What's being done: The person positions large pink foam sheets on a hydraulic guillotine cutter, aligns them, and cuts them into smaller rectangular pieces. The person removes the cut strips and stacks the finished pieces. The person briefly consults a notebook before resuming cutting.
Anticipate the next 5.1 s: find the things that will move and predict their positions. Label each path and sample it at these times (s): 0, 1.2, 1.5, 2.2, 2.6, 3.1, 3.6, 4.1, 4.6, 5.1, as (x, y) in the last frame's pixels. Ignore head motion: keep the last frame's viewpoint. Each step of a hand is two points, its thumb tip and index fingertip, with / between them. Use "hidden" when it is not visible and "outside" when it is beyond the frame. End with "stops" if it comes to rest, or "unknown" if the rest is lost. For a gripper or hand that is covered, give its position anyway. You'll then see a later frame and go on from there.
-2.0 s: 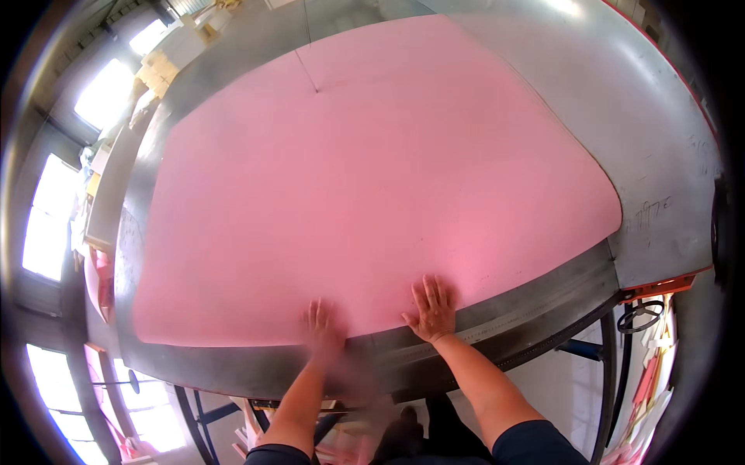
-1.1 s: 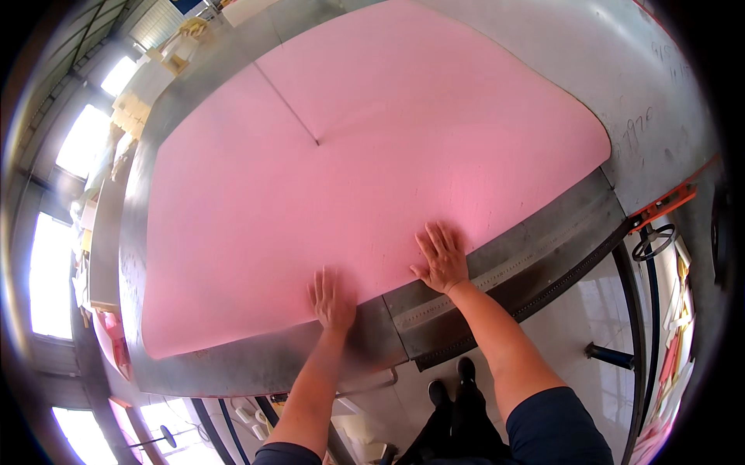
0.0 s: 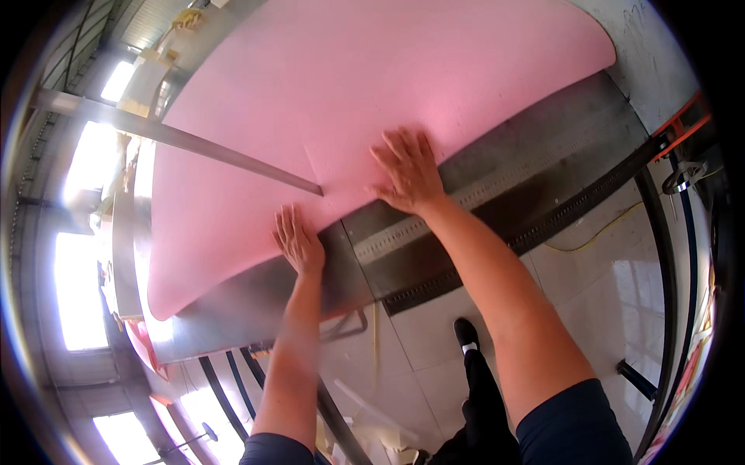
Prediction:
pink foam sheet: (431, 70) (431, 69) (406, 50) outside outside outside outside outside outside (595, 56)
left hand: (310, 223)/(297, 206) (311, 230)/(297, 216) (319, 233)/(304, 217) (368, 257)/(345, 236) (419, 297)/(395, 275) (403, 308)/(382, 286) (377, 306)/(357, 289) (386, 307)/(365, 291) (411, 305)/(390, 285) (439, 345)/(419, 328)
right hand: (374, 187)/(379, 147) (379, 197)/(381, 154) (386, 204)/(387, 160) (440, 226)/(447, 179) (484, 270)/(494, 227) (469, 282)/(481, 243) (449, 280)/(455, 240) (453, 278)/(458, 242) (478, 277)/(487, 238) (511, 320)/(523, 281)

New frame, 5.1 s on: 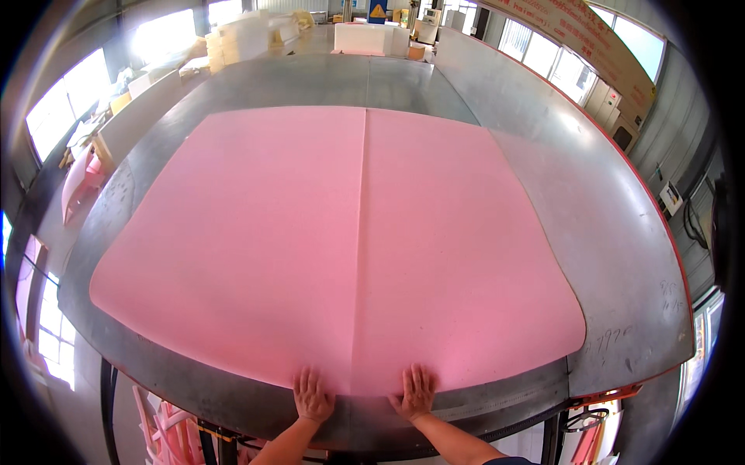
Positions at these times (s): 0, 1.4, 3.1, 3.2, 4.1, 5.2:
pink foam sheet: (460, 244) (430, 263) (395, 278) (395, 278) (395, 278) (321, 222)
pink foam sheet: (239, 244) (257, 251) (188, 244) stops
left hand: (329, 388)/(322, 367) (353, 387)/(343, 369) (214, 382)/(213, 374) (280, 434)/(286, 430) (329, 372)/(334, 375) (131, 79)/(124, 74)
right hand: (388, 393)/(406, 370) (413, 385)/(427, 363) (268, 460)/(276, 445) outside/(290, 455) (447, 425)/(466, 406) (325, 328)/(315, 299)

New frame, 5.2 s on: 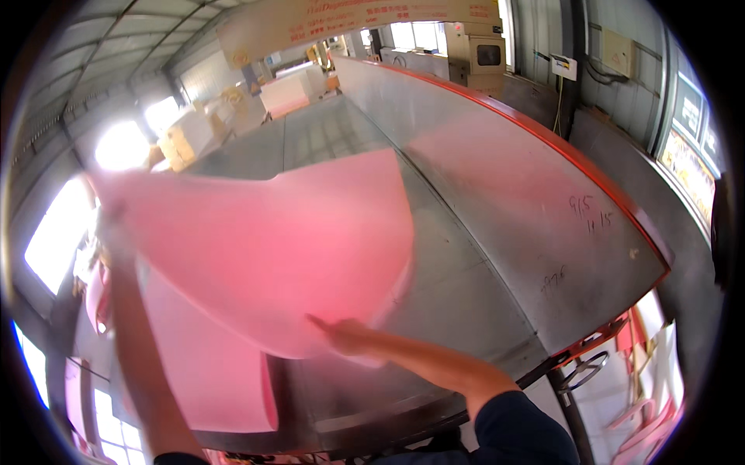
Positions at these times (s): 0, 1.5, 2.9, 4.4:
pink foam sheet: (291, 250) (356, 289) (397, 242) (431, 262)
left hand: (120, 199)/(113, 197) (301, 402)/(310, 395) (342, 338)/(341, 337) (359, 373)/(360, 373)
right hand: (328, 335)/(312, 314) (456, 363)/(463, 359) (478, 289)/(484, 286) (501, 322)/(503, 322)

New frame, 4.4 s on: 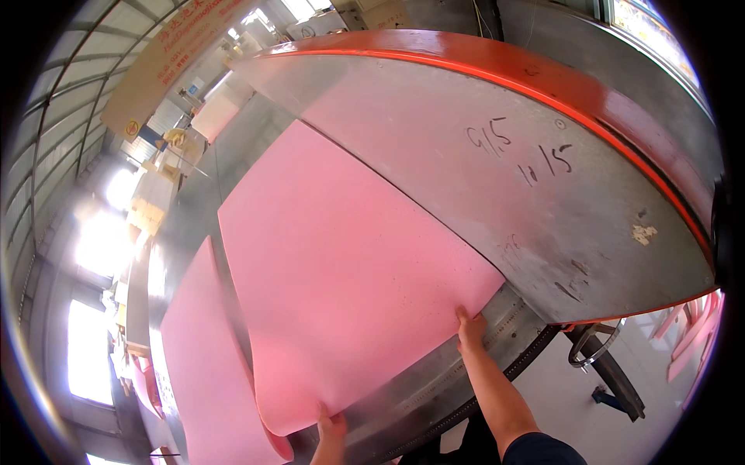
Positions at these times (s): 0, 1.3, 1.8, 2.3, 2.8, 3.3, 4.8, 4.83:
pink foam sheet: (343, 267) (333, 273) (332, 273) (333, 277) (338, 276) (342, 278) (334, 284) (332, 283)
left hand: (320, 403)/(324, 399) (270, 367)/(268, 361) (242, 366)/(237, 357) (245, 369)/(242, 360) (277, 372)/(282, 376) (278, 374)/(282, 374) (262, 367)/(260, 366) (264, 368)/(262, 367)
right hand: (457, 308)/(463, 303) (453, 319)/(466, 319) (455, 317)/(468, 315) (452, 322)/(466, 319) (452, 319)/(463, 317) (454, 321)/(469, 314) (467, 325)/(477, 320) (466, 324)/(476, 318)

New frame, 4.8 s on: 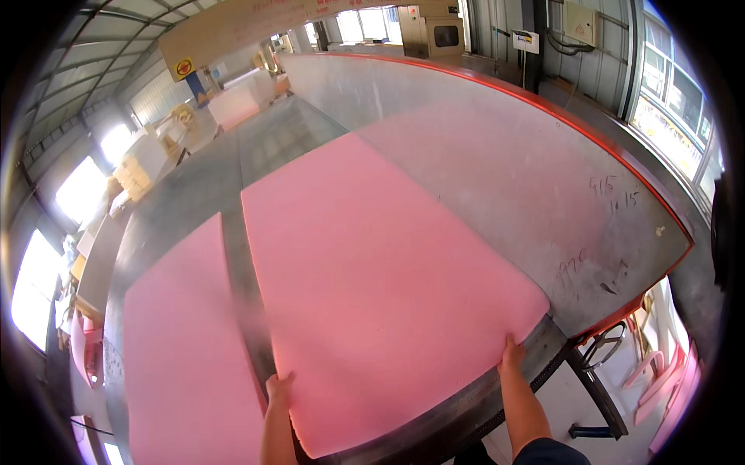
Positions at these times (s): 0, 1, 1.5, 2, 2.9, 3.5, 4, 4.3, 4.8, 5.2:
pink foam sheet: (382, 288) (382, 296) (528, 308) stops
metal guide fence with orange rim: (506, 169) (506, 169) (506, 169) (575, 222) (563, 249) (577, 219) (579, 240) (582, 252) (583, 259) (587, 259)
metal handwheel: (603, 345) (603, 345) (603, 345) (603, 345) (594, 352) (605, 337) (607, 336) (593, 352) (586, 360) (587, 360)
left hand: (292, 368)/(285, 367) (285, 368)/(271, 370) (473, 237)/(457, 217) (640, 174)/(628, 170) (643, 171)/(628, 169) (649, 160)/(639, 166) (654, 179)/(638, 180) (653, 186)/(637, 185) (649, 189)/(634, 194) (651, 192)/(635, 196)
right hand: (511, 333)/(514, 331) (524, 344)/(530, 347) (605, 334)/(617, 332) (573, 301)/(572, 303) (607, 312)/(608, 326) (617, 302)/(617, 316) (594, 355)/(597, 358) (608, 321)/(609, 328) (600, 333)/(602, 342) (602, 333)/(605, 342)

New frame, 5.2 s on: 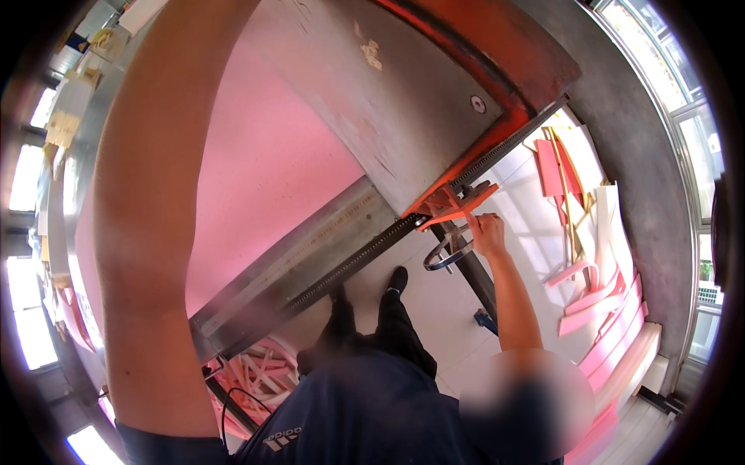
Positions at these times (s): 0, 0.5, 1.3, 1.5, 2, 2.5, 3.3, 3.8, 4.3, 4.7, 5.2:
pink foam sheet: (265, 174) (265, 174) (265, 174) (265, 174) (265, 174) (131, 226) (144, 189) (141, 196) (140, 206) (143, 214) (141, 230)
metal guide fence with orange rim: (407, 93) (402, 84) (417, 100) (417, 99) outside stops
metal handwheel: (453, 246) (452, 247) (454, 252) (458, 246) (473, 247) stops
left hand: outside outside outside outside (220, 204)/(199, 191) (170, 304)/(163, 294) (196, 325)/(186, 310) (197, 328)/(187, 316) (194, 323)/(184, 311) stops
right hand: (469, 216)/(476, 231) (468, 217)/(474, 228) (472, 175)/(470, 174) (463, 159)/(462, 159) (459, 262)/(459, 259) (174, 301)/(167, 283) (200, 310)/(197, 292) (198, 316)/(195, 297) (195, 311)/(193, 293) (196, 309)/(192, 291) (200, 307)/(192, 290)

